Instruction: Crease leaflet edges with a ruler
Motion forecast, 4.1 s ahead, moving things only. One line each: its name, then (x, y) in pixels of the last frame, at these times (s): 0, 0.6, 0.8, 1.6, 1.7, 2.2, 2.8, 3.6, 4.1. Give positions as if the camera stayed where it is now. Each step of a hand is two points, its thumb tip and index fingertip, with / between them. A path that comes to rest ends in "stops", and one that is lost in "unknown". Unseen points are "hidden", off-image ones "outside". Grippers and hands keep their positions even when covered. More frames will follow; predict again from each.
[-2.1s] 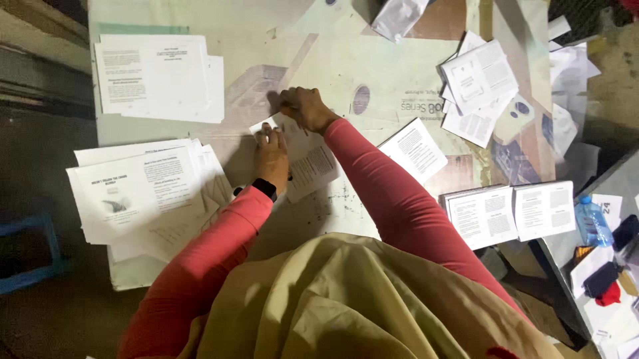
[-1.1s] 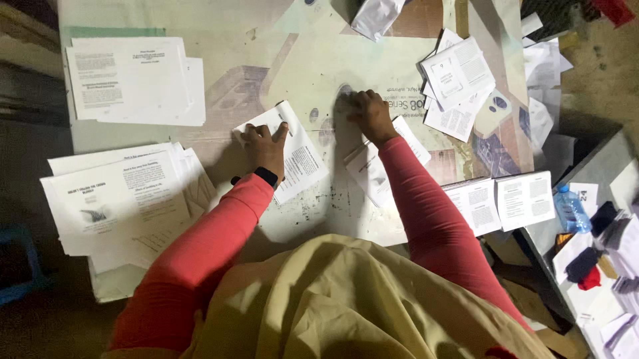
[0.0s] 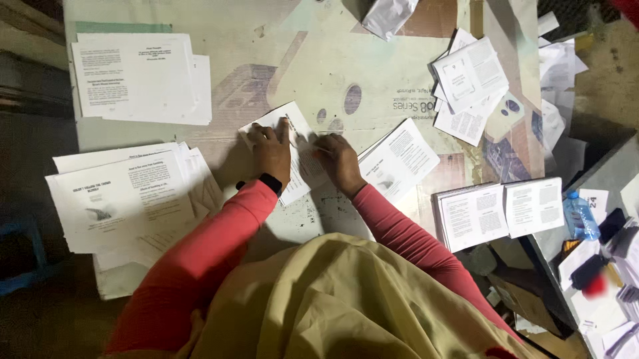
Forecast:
printed white leaflet set: (286, 153) (286, 152) (286, 152) (285, 154) (286, 153) (286, 152) (284, 151) (260, 153) (115, 191)
printed white leaflet set: (397, 162) (397, 162) (397, 162) (397, 162) (397, 162) (397, 162) (397, 162) (397, 170) (418, 156)
left hand: (286, 173)/(283, 125) (288, 177)/(271, 126) (286, 178)/(271, 123) (289, 177)/(272, 126) (286, 177)/(272, 128) (286, 176)/(273, 128) (287, 178)/(272, 127) (225, 156)/(212, 152) (78, 221)/(59, 206)
right hand: (315, 150)/(314, 144) (304, 129)/(309, 129) (304, 110)/(308, 110) (298, 115)/(301, 113) (297, 98)/(299, 97) (305, 133)/(306, 130) (343, 175)/(345, 178) (419, 167)/(435, 152) (451, 156)/(461, 156)

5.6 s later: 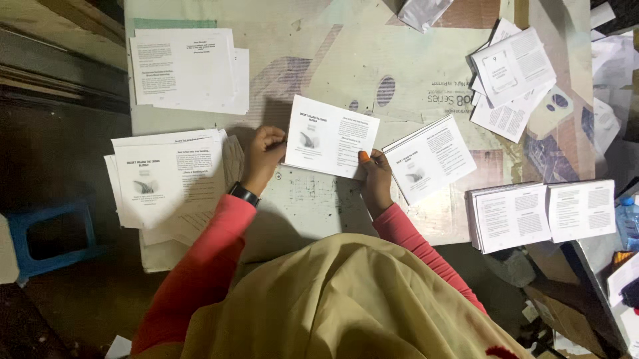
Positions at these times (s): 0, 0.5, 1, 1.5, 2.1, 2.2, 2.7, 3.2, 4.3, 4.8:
printed white leaflet set: (332, 138) (324, 134) (323, 145) (322, 153) (324, 149) (323, 151) (322, 152) (325, 152) (320, 151) (318, 152)
left hand: (287, 140)/(285, 132) (287, 130)/(287, 124) (291, 140)/(290, 124) (323, 191)/(320, 156) (326, 189)/(321, 154) (327, 190)/(321, 154) (327, 190)/(321, 152) (327, 191)/(322, 154) (323, 193)/(321, 152) (305, 168)/(305, 139)
right hand: (360, 149)/(364, 150) (354, 161)/(368, 145) (328, 113)/(337, 100) (312, 128)/(309, 108) (315, 122)/(315, 100) (314, 114)/(313, 103) (289, 130)/(284, 118) (296, 137)/(298, 123) (297, 128)/(302, 110) (301, 127)/(298, 117)

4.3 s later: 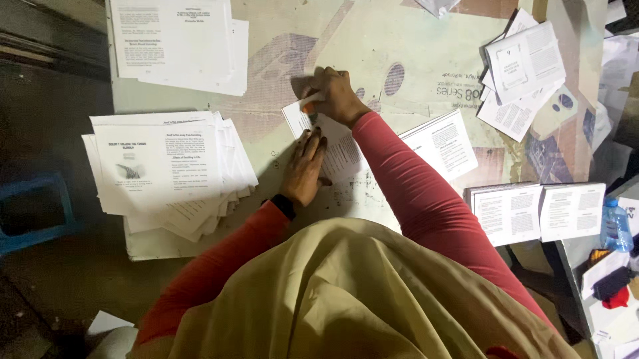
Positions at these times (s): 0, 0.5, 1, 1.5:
left hand: (324, 183)/(326, 140) (307, 156)/(309, 125) stops

